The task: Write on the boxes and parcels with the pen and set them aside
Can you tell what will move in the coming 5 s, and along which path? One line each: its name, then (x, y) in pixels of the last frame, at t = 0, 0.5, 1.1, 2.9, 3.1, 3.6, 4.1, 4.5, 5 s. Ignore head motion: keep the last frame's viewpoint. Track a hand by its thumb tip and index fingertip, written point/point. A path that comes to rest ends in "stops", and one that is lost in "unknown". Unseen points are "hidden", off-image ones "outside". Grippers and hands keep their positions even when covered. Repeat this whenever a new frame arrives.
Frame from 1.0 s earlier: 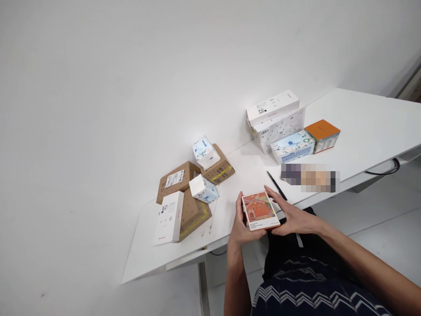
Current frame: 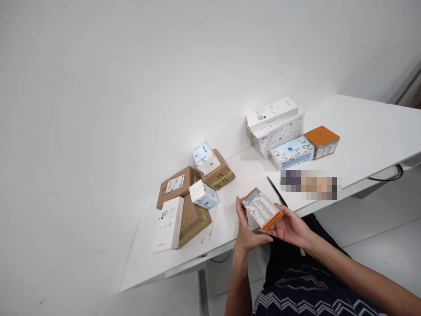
black pen: (277, 191) (277, 191) (277, 191) (277, 191) (277, 191) (271, 186) (275, 195) (267, 189) (283, 196)
left hand: (272, 239)/(236, 198) (267, 226)/(241, 195) (272, 237)/(239, 199) unknown
right hand: (274, 205)/(263, 210) (273, 202)/(267, 197) (270, 206)/(265, 197) (274, 211)/(270, 206) (280, 206)/(277, 201) (280, 198)/(274, 191) (286, 198)/(279, 190) (278, 199)/(271, 193) (286, 197)/(283, 193)

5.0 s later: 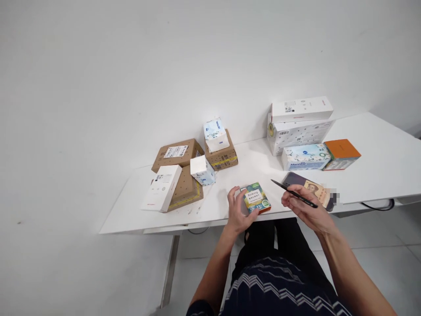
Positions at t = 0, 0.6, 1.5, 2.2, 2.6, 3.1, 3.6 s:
small colorful green and orange box: (255, 198) (251, 195) (251, 194) stops
black pen: (294, 193) (279, 194) (277, 193) (275, 191) (275, 192) (267, 192) (267, 192)
left hand: (258, 210)/(248, 191) (261, 206)/(264, 197) (261, 206)/(262, 199) (261, 207)/(262, 199) (258, 204)/(261, 198) (255, 202)/(257, 198) (264, 208)/(265, 200)
right hand: (291, 195)/(288, 191) (262, 189)/(265, 191) (261, 190)/(262, 193) (261, 188)/(263, 193) (275, 187)/(269, 180) (287, 189)/(287, 177) (301, 194)/(306, 183)

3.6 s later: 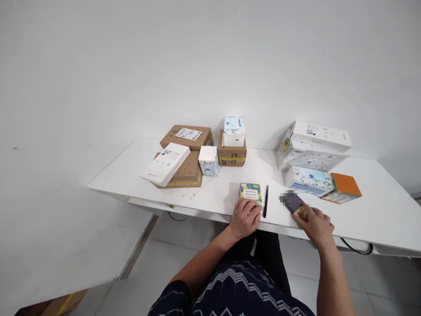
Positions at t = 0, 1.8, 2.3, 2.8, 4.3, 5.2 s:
small colorful green and orange box: (251, 195) hidden hidden (248, 192) (260, 158) (260, 158)
smartphone with picture case: (299, 209) (255, 213) (257, 212) (269, 215) (310, 216) (310, 216)
blue and white tissue pack: (309, 182) (309, 182) (309, 182) (309, 182) (312, 181) (243, 203)
right hand: (295, 213)/(302, 205) (264, 205)/(244, 203) (266, 204)/(246, 200) (278, 206)/(260, 204) (287, 225)/(284, 225) (269, 228)/(265, 229)

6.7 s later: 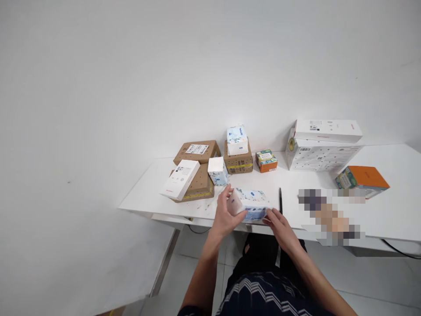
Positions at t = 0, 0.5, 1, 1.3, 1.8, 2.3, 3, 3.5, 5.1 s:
black pen: (280, 201) (280, 201) (280, 201) (279, 194) (312, 203) (276, 187) (273, 184) (272, 181) (283, 199)
smartphone with picture case: (328, 216) (328, 216) (328, 216) (328, 216) (328, 216) (328, 216) (328, 216) (328, 216) (317, 207)
blue and white tissue pack: (250, 205) (255, 204) (255, 202) (259, 200) (262, 195) (257, 194) (253, 193) (251, 192) (259, 196)
left hand: (245, 211)/(230, 186) (255, 213)/(247, 194) (258, 218)/(253, 200) (259, 213)/(255, 198) (261, 211)/(262, 201) (264, 209)/(270, 200) (267, 207)/(268, 197) (267, 207)/(268, 196) (267, 208)/(268, 199)
right hand: (267, 209)/(261, 207) (271, 210)/(261, 212) (278, 216)/(277, 211) (277, 206)/(274, 196) (310, 204)/(309, 200) (268, 181)/(268, 180) (263, 182)/(263, 184) (261, 181)/(262, 187) (313, 212)/(322, 203)

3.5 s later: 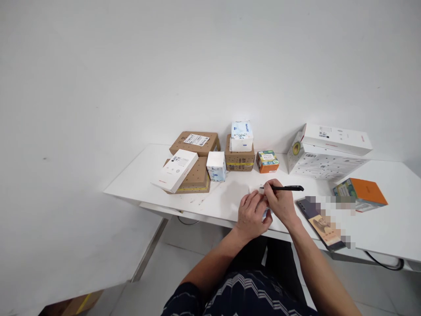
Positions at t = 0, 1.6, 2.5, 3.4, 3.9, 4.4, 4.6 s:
black pen: (283, 188) (288, 205) stops
smartphone with picture case: (322, 223) (315, 216) (285, 233) (270, 223) (270, 223) (295, 224) (332, 226)
right hand: (265, 184)/(265, 190) (309, 220)/(318, 211) (296, 219)/(269, 224) (279, 209)/(256, 205) (280, 209)/(256, 204) (307, 211)/(281, 203) (330, 218)/(326, 208)

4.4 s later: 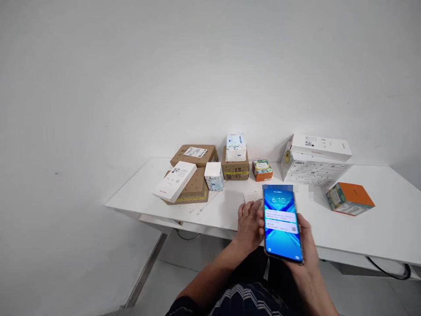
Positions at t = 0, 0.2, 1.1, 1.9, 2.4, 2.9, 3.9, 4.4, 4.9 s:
smartphone with picture case: (282, 225) (320, 227) (310, 224) stops
blue and white tissue pack: hidden (259, 205) (234, 177) stops
larger box with orange top: (350, 198) (350, 198) (350, 198) (276, 204) (256, 213) (257, 217) (276, 236) (276, 231) (265, 217)
right hand: (294, 213)/(272, 207) (319, 221)/(316, 212) (328, 211)/(344, 206) (280, 214)/(288, 194) (257, 229)/(258, 212) (266, 232)/(269, 217) (284, 239)/(281, 217) unknown

